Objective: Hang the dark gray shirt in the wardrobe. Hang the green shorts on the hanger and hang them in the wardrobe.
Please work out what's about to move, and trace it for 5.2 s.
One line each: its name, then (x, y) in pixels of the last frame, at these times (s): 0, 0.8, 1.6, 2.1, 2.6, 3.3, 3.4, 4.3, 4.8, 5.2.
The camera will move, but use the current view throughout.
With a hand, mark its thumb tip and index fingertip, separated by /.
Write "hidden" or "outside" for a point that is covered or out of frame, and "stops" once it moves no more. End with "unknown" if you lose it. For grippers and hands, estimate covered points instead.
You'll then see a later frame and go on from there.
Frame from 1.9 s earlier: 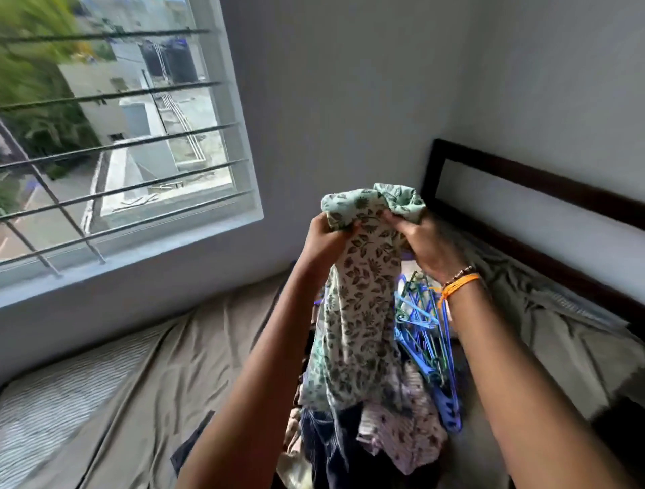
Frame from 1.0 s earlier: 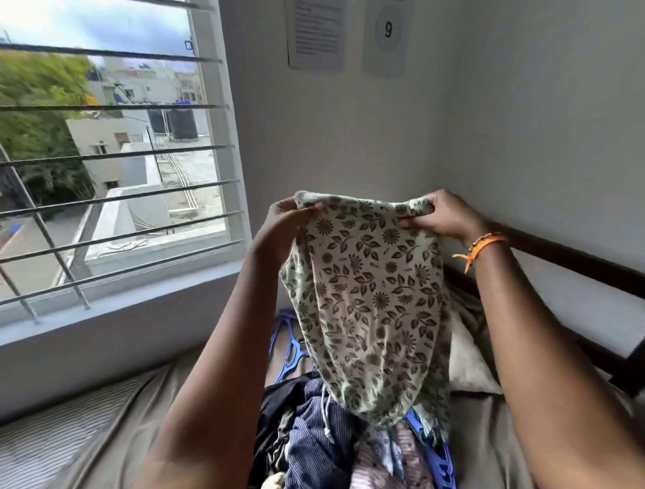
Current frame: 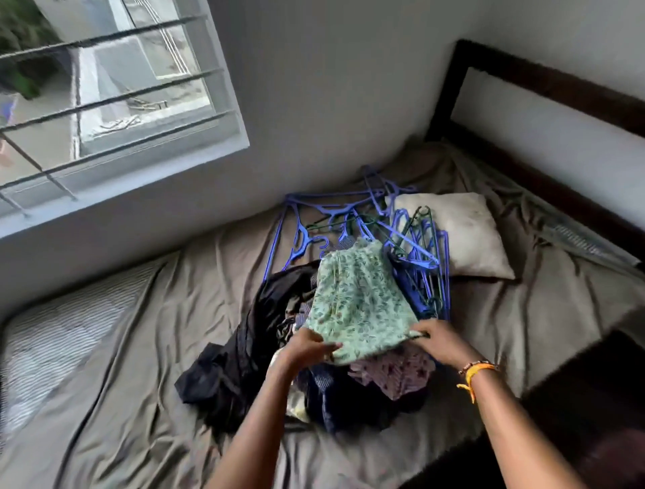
green leaf-print shorts: (358, 302) (349, 307) (349, 307) (349, 307) (349, 307) (349, 307) (349, 307) (349, 307) (354, 316) (359, 315)
green plastic hanger: (415, 247) (411, 239) (402, 222) (431, 238) (426, 276) (374, 283) (355, 299) (349, 383) (345, 391) (366, 345)
left hand: (339, 343)/(319, 352) (384, 321)/(380, 324) (391, 276)/(393, 281) (399, 286)/(403, 293) (410, 282)/(403, 277) (364, 287)/(376, 289) (359, 329)/(364, 325) (319, 400)/(317, 401) (316, 409)/(321, 410) (333, 377)/(334, 378)
right hand: (411, 341)/(408, 340) (408, 263)/(403, 255) (413, 260)/(412, 264) (453, 276)/(442, 269) (448, 314)/(438, 314) (423, 311)/(411, 313) (403, 322)/(400, 323) (371, 405)/(364, 403) (360, 376)/(359, 377) (383, 366)/(378, 358)

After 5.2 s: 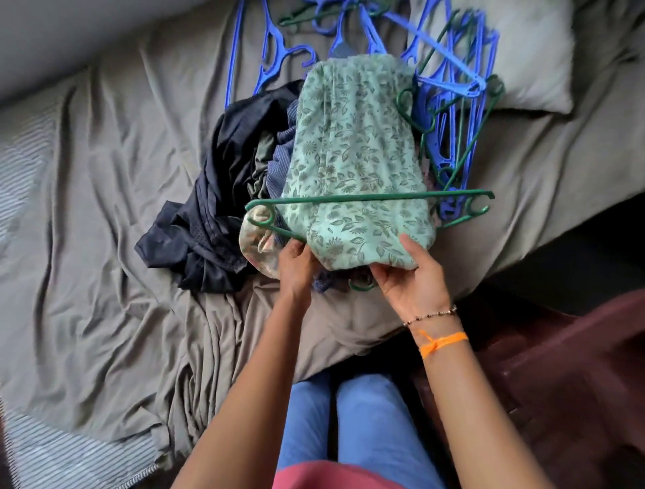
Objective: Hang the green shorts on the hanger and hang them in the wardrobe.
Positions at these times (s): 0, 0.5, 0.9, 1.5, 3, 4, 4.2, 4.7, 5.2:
green leaf-print shorts: (358, 166) (364, 158) (368, 151) (427, 57) outside (603, 348) (635, 353) outside outside
green plastic hanger: (365, 207) (371, 217) (377, 226) outside hidden hidden hidden hidden hidden

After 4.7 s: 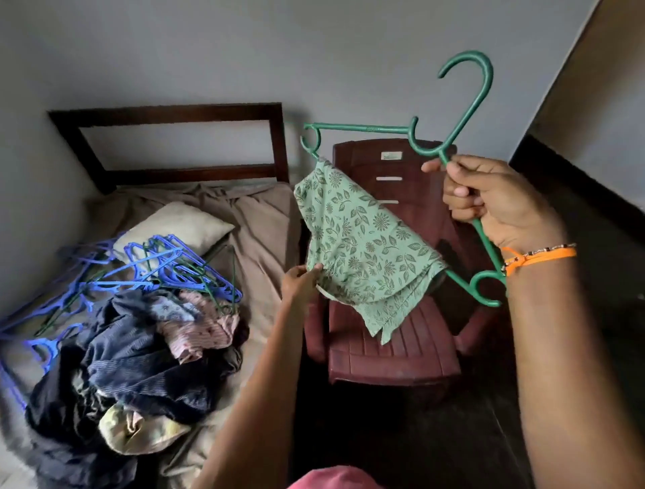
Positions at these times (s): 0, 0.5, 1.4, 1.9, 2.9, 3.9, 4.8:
green leaf-print shorts: (365, 247) outside hidden hidden hidden hidden hidden
green plastic hanger: (415, 181) outside hidden hidden hidden hidden hidden
left hand: (321, 267)/(317, 274) outside unknown
right hand: (442, 168)/(423, 170) outside unknown

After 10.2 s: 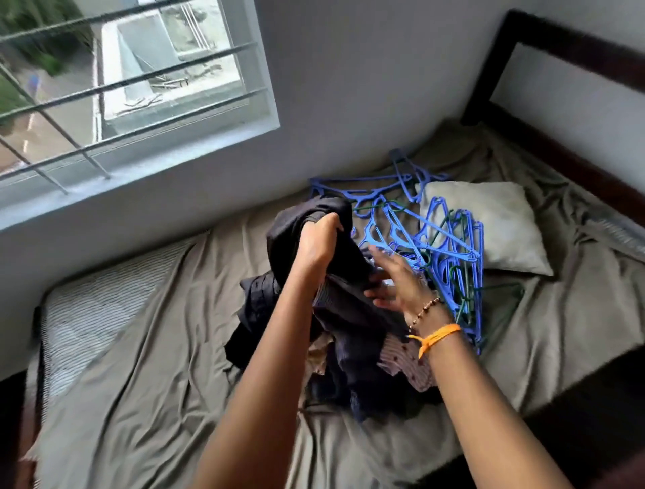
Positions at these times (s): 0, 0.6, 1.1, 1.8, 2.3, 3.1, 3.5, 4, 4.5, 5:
black button-up shirt: (297, 257) (391, 205) (482, 109) (387, 233) (397, 168) outside (535, 71) (569, 152) (507, 243) hidden
left hand: (340, 225)/(341, 229) (407, 85)/(419, 91) outside outside outside unknown
right hand: (370, 251)/(369, 266) (447, 113)/(439, 108) outside outside outside outside unknown

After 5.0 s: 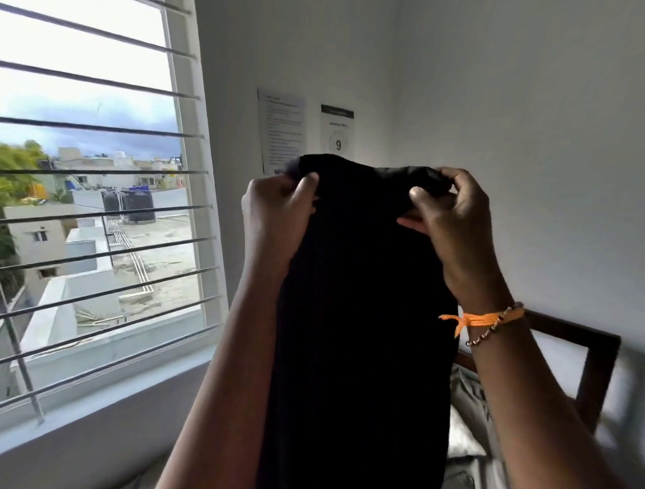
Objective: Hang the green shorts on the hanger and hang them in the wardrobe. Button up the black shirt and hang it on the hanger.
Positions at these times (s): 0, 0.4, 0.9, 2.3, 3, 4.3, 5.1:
black button-up shirt: (363, 333) (362, 348) outside outside outside outside outside
left hand: (313, 170)/(321, 189) (321, 213)/(313, 236) outside outside outside outside outside
right hand: (417, 185)/(426, 169) (392, 221)/(402, 208) outside outside outside outside outside

